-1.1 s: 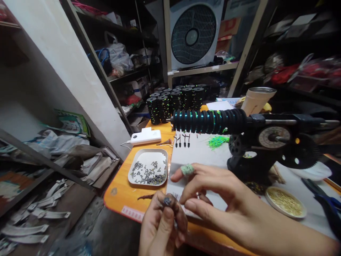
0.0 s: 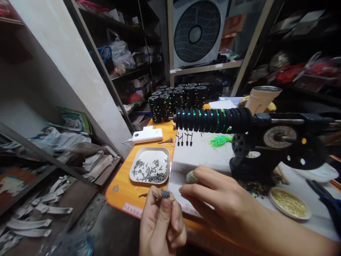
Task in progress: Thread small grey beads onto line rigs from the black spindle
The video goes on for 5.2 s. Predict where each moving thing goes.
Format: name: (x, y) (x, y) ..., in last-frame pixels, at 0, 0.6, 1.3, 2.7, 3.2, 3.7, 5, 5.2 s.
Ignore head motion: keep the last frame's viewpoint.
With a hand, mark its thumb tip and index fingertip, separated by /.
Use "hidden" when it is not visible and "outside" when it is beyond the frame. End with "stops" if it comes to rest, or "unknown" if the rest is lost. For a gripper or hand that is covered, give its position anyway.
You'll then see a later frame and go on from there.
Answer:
bundle of grey beads on thin wires: (166, 194) (167, 194) (172, 193) hidden hidden (172, 196) (158, 193) (160, 192)
left hand: (166, 196)/(169, 207) (167, 197)/(169, 206) (175, 195)/(173, 201) unknown
right hand: (191, 192)/(186, 200) (189, 201)/(186, 204) (187, 211)/(182, 208) (185, 229)/(175, 224) (195, 199)/(186, 207) (189, 198)/(181, 205) (188, 191)/(185, 201) (189, 190)/(186, 199)

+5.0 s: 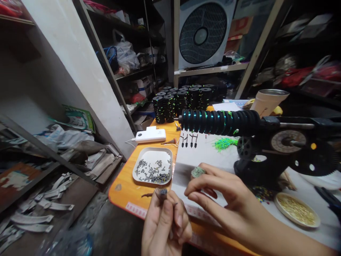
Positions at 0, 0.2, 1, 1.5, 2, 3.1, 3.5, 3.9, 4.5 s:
bundle of grey beads on thin wires: (163, 193) (165, 192) (170, 194) (146, 204) (132, 164) (153, 170) (163, 192) (165, 198) (164, 197)
small black rig weight: hidden hidden hidden hidden hidden (170, 181) (182, 202) (187, 208) (187, 208)
left hand: (169, 198)/(175, 213) (170, 197)/(176, 210) (179, 198)/(180, 202) (154, 204)/(162, 212) (141, 166)/(139, 169) (170, 176)/(162, 178) (185, 201)/(178, 203) (188, 204)/(180, 204) (188, 203)/(181, 203)
right hand: (193, 192)/(190, 202) (194, 191)/(192, 201) (190, 202)/(182, 206) (195, 200)/(191, 208) (198, 203)/(194, 215) (198, 193)/(203, 203) (203, 211)/(218, 224) (208, 216)/(223, 225) (209, 215)/(223, 224)

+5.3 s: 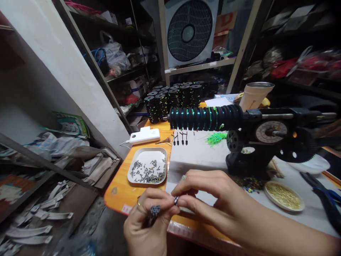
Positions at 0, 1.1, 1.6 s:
bundle of grey beads on thin wires: (155, 210) (148, 187) (160, 179)
small black rig weight: (176, 201) (191, 161) (182, 180)
left hand: (178, 203)/(173, 206) (162, 189)/(164, 190) (173, 182)/(175, 164)
right hand: (180, 199)/(177, 205) (198, 156)/(192, 158) (189, 176)/(181, 178)

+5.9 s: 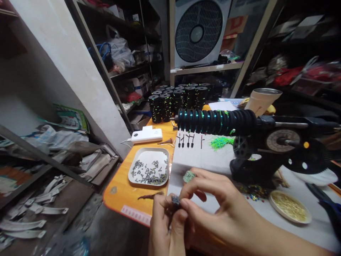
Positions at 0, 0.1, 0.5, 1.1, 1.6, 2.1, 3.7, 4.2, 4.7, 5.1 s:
bundle of grey beads on thin wires: (175, 201) (173, 200) (165, 196) (173, 196) (157, 196) (161, 194) hidden hidden (155, 184) (169, 171)
right hand: (186, 197)/(186, 209) (186, 201)/(185, 211) (186, 201)/(181, 205) (187, 198)/(185, 209) (184, 202)/(181, 208) (182, 214)/(182, 209) (185, 218)/(187, 223) (213, 151)/(205, 143) (202, 166)/(201, 174) (212, 162)/(204, 147)

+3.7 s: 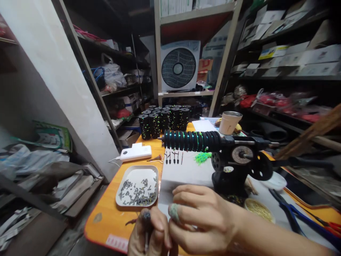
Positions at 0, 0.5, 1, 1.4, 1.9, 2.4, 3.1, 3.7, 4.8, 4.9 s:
bundle of grey beads on thin wires: hidden hidden (145, 202) (158, 187) (169, 172) (167, 188) (127, 228) (154, 212) (157, 228) (162, 226)
bundle of brown line rigs: (131, 222) (131, 222) (131, 222) (131, 222) (131, 222) (131, 222) (141, 220) (162, 208) (159, 221) (165, 220)
right hand: (172, 233)/(175, 238) (193, 166)/(187, 159) (186, 180)/(185, 188) (193, 176)/(187, 163) (198, 179)/(195, 185) (213, 195)/(203, 196) (176, 238)/(174, 239) (175, 212)/(169, 215) (189, 220)/(183, 224) (187, 223)/(182, 226)

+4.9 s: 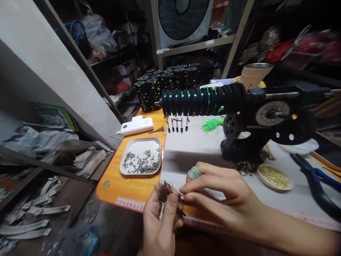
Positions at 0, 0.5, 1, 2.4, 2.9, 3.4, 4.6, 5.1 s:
bundle of grey beads on thin wires: (163, 195) (164, 192) (165, 191) (162, 191) (170, 196) (164, 192) (158, 190) (161, 189)
bundle of brown line rigs: (166, 189) (167, 188) (167, 187) (164, 188) (171, 191) (165, 189) (159, 186) (163, 185)
left hand: (177, 192)/(175, 194) (177, 191)/(178, 198) (177, 192)/(176, 205) (171, 188)/(175, 193) (182, 195)/(184, 198) (176, 192)/(182, 208) (167, 189)/(172, 211) (171, 189)/(175, 208)
right hand: (189, 193)/(184, 195) (198, 199)/(191, 205) (203, 180)/(193, 186) (198, 203)/(192, 206) (197, 193)/(194, 199) (195, 200)/(194, 208) (198, 213)/(189, 199) (198, 214)/(189, 203)

